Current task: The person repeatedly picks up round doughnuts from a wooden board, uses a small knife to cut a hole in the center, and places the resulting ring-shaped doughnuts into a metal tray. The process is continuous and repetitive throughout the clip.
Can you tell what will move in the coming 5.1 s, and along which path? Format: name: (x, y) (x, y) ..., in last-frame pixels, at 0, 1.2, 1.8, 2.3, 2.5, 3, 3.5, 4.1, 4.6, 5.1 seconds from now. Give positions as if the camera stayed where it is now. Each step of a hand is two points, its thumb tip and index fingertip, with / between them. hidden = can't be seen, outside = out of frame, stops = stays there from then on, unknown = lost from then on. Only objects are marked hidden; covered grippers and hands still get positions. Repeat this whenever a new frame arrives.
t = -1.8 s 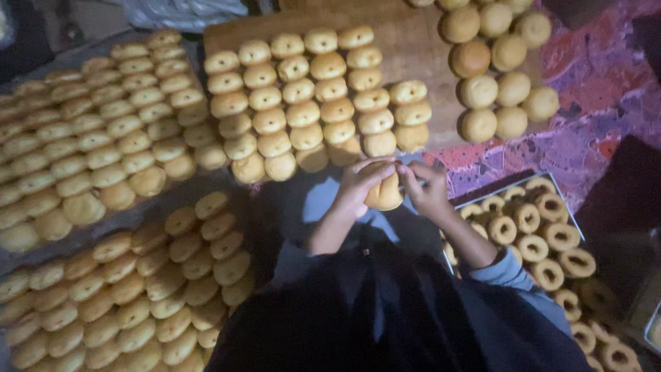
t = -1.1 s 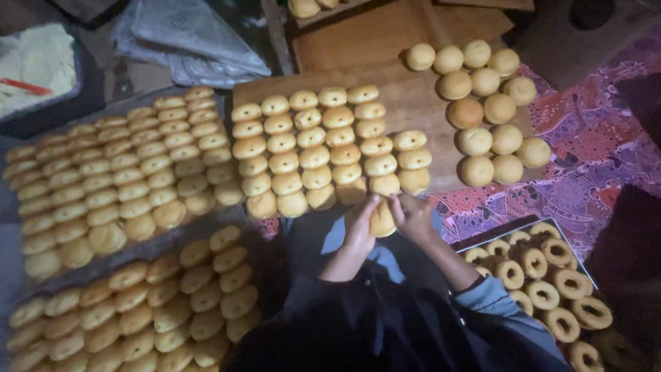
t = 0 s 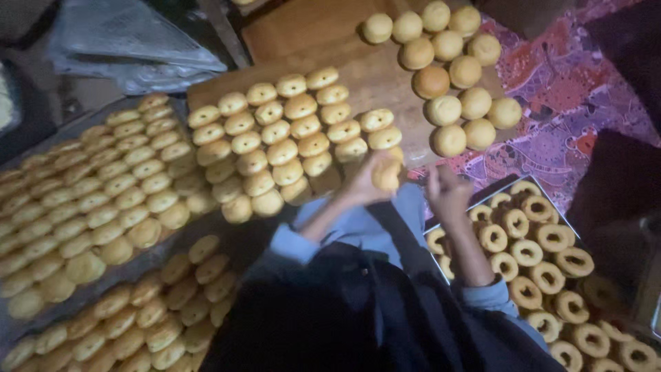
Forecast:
small knife: (421, 182) (450, 166) (386, 181) (363, 206) (365, 190) (414, 166) (459, 144) (458, 178) (426, 161) hidden
round golden doughnut: (386, 175) (363, 109) stops
round golden doughnut: (377, 28) (380, 35) (354, 161) (338, 235) (344, 210) (369, 175) (355, 81) (356, 89) stops
round golden doughnut: (417, 54) (417, 54) (417, 54) (417, 54) (417, 54) (417, 54) (417, 54) (401, 49) (385, 145) (373, 217)
left hand: (395, 190)/(390, 151) (384, 56)/(361, 40) (354, 160)/(351, 147) (349, 205)/(350, 195) (347, 191)/(348, 184) (381, 177)/(371, 158) (355, 104)/(363, 81) (403, 58)/(383, 42) (370, 141)/(377, 132) (378, 206)/(382, 191)
right hand: (435, 170)/(433, 174) (468, 153)/(463, 166) (397, 175)/(397, 181) (358, 199)/(364, 209) (366, 186)/(372, 198) (386, 158)/(391, 170) (485, 131)/(478, 145) (483, 167)/(475, 182) (452, 156)/(446, 165) (396, 201)/(399, 212)

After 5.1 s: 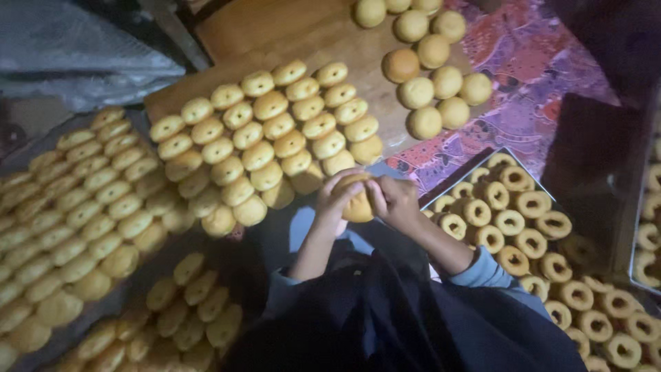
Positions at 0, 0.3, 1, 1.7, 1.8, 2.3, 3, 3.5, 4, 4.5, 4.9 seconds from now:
small knife: hidden hidden hidden (391, 100) (414, 94) (471, 168) (420, 177) (343, 208) (389, 187) (432, 169) (465, 154)
round golden doughnut: (356, 198) (365, 210) (355, 199) (333, 81) (324, 53) (306, 51) stops
round golden doughnut: (424, 122) (424, 122) (424, 122) (424, 122) (424, 122) (424, 122) (380, 162) (324, 208) (338, 199) (389, 178) (406, 124)
left hand: (360, 186)/(361, 172) (361, 190)/(364, 179) (346, 180)/(346, 174) (341, 107)/(338, 65) (321, 77)/(327, 42) (353, 83)/(353, 66) (368, 150)/(368, 141) (323, 196)/(322, 182) (333, 185)/(330, 177) (401, 185)/(392, 163) (401, 150)/(409, 115)
right hand: (376, 179)/(381, 190) (382, 185)/(387, 194) (359, 174)/(370, 183) (415, 84)/(412, 96) (440, 77)/(433, 91) (496, 153)/(487, 167) (443, 173)/(438, 177) (347, 194)/(348, 201) (357, 177)/(359, 186) (407, 161)/(411, 173) (486, 141)/(481, 146)

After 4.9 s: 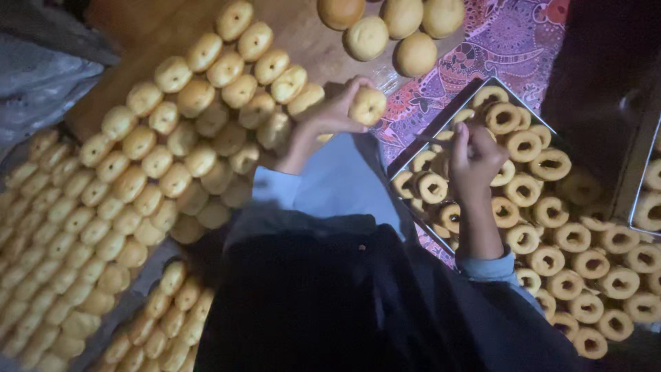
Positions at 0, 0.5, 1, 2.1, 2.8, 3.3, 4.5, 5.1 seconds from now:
small knife: (435, 142) (452, 153) (428, 157) (339, 199) (385, 161) (420, 133) (390, 167) (317, 237)
round golden doughnut: (367, 105) (359, 93) (353, 118) stops
round pale doughnut: (367, 37) (367, 37) (379, 55) (325, 213) (357, 179) (353, 97) (337, 94) (337, 94)
round darker brown doughnut: (340, 9) (340, 9) (340, 9) (340, 9) (340, 9) (340, 9) (331, 133) (268, 259)
left hand: (368, 131)/(373, 88) (364, 107)/(366, 77) (379, 70)/(362, 52) (319, 188)/(326, 171) (347, 161)/(347, 154) (352, 116)/(361, 79) (318, 124)/(322, 96) (285, 226)/(280, 194)
right hand: (458, 125)/(454, 130) (470, 138)/(467, 147) (452, 144)/(448, 152) (330, 194)/(330, 193) (363, 161)/(368, 169) (447, 117)/(440, 130) (427, 156)/(420, 164) (328, 227)/(331, 231)

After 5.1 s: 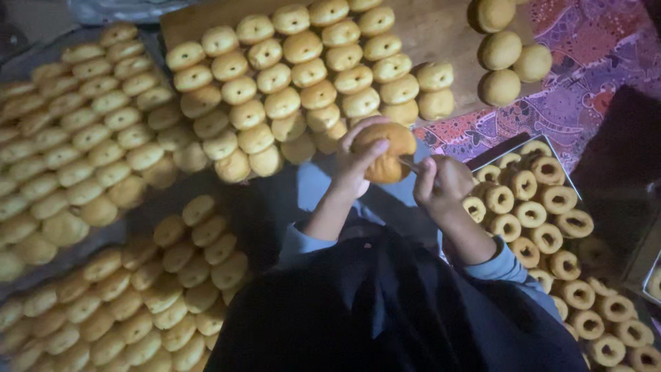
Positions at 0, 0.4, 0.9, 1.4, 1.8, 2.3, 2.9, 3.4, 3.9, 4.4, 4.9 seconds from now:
small knife: (410, 165) (411, 163) (422, 165) (432, 167) (441, 168) (477, 167) (463, 162) (454, 149) (459, 129) (406, 165) hidden
round darker brown doughnut: (385, 153) (389, 168) (392, 169) (402, 166) (412, 160) (420, 125) (426, 49) (417, 59) stops
round golden doughnut: hidden hidden hidden hidden hidden hidden hidden hidden (432, 39) (378, 146) (378, 200)
left hand: (386, 146)/(385, 122) (389, 153)/(390, 131) (397, 156)/(396, 139) (402, 155)/(401, 140) (419, 189)/(419, 133) (416, 156)/(426, 103) (405, 78)/(432, 42) (400, 20)/outside (403, 58)/(411, 53) (378, 138)/(377, 125) (395, 168)/(396, 159)
right hand: (428, 155)/(424, 164) (424, 151)/(422, 163) (419, 153)/(417, 169) (424, 148)/(426, 161) (463, 149)/(462, 161) (508, 157)/(498, 163) (474, 171)/(468, 166) (468, 153)/(461, 147) (468, 137)/(467, 131) (422, 169)/(423, 172) (412, 174)/(411, 184)

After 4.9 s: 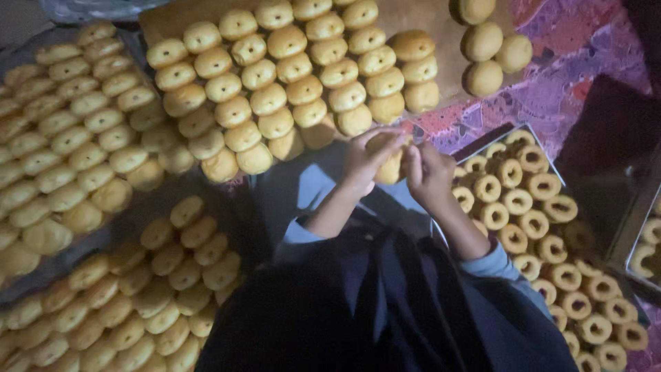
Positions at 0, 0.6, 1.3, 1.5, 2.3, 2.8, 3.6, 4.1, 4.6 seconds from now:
small knife: hidden hidden (499, 98) (497, 116) (490, 158) (441, 147) hidden hidden (483, 100)
round golden doughnut: (388, 160) (410, 153) (410, 9) (393, 17) (398, 18) stops
round golden doughnut: (483, 79) (483, 79) (483, 79) (483, 79) (476, 90) (415, 130) (395, 149) (424, 115) outside
left hand: (397, 141)/(397, 133) (412, 137)/(412, 130) (392, 48)/(405, 15) (378, 40)/(396, 14) (483, 89)/(466, 68) (418, 116)/(418, 108) (398, 133)/(399, 128) (429, 136)/(427, 96) (372, 12)/outside
right hand: (414, 145)/(413, 156) (421, 140)/(420, 152) (535, 88)/(519, 100) (532, 108)/(515, 119) (519, 152)/(506, 161) (460, 141)/(456, 150) (417, 134)/(419, 148) (443, 98)/(443, 114) (517, 87)/(505, 99)

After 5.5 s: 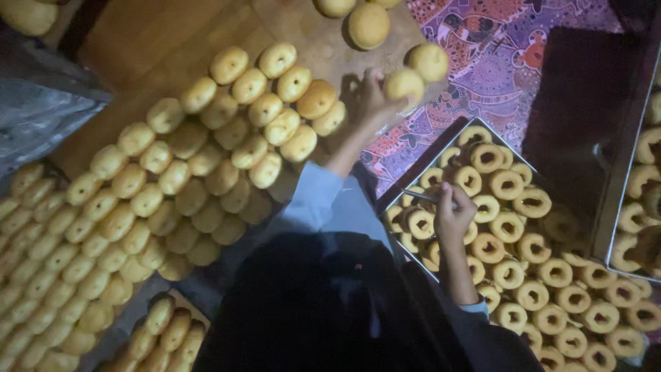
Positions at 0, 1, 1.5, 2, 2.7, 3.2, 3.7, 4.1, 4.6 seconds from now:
small knife: (421, 196) (349, 260) hidden hidden (436, 163) (440, 196) (417, 189) (345, 253) (322, 280)
round golden doughnut: (403, 88) (310, 303) (310, 274) (327, 196) (253, 43) (253, 32) (253, 32) hidden hidden
round golden doughnut: (429, 62) (429, 62) (429, 62) (429, 62) (429, 62) (430, 56) (373, 155) (326, 224) (305, 283)
left hand: (409, 100)/(385, 78) (323, 252)/(325, 232) (318, 223)/(322, 208) (354, 190)/(340, 149) (261, 64)/(271, 31) (440, 49)/(426, 21) (360, 141)/(370, 133) (315, 218)/(323, 198) (299, 268)/(302, 252)
right hand: (446, 182)/(438, 192) (346, 242)/(347, 248) (338, 224)/(339, 231) (361, 159)/(365, 171) (470, 152)/(459, 164) (473, 187)/(463, 197) (449, 186)/(441, 193) (362, 249)/(359, 252) (315, 264)/(321, 268)

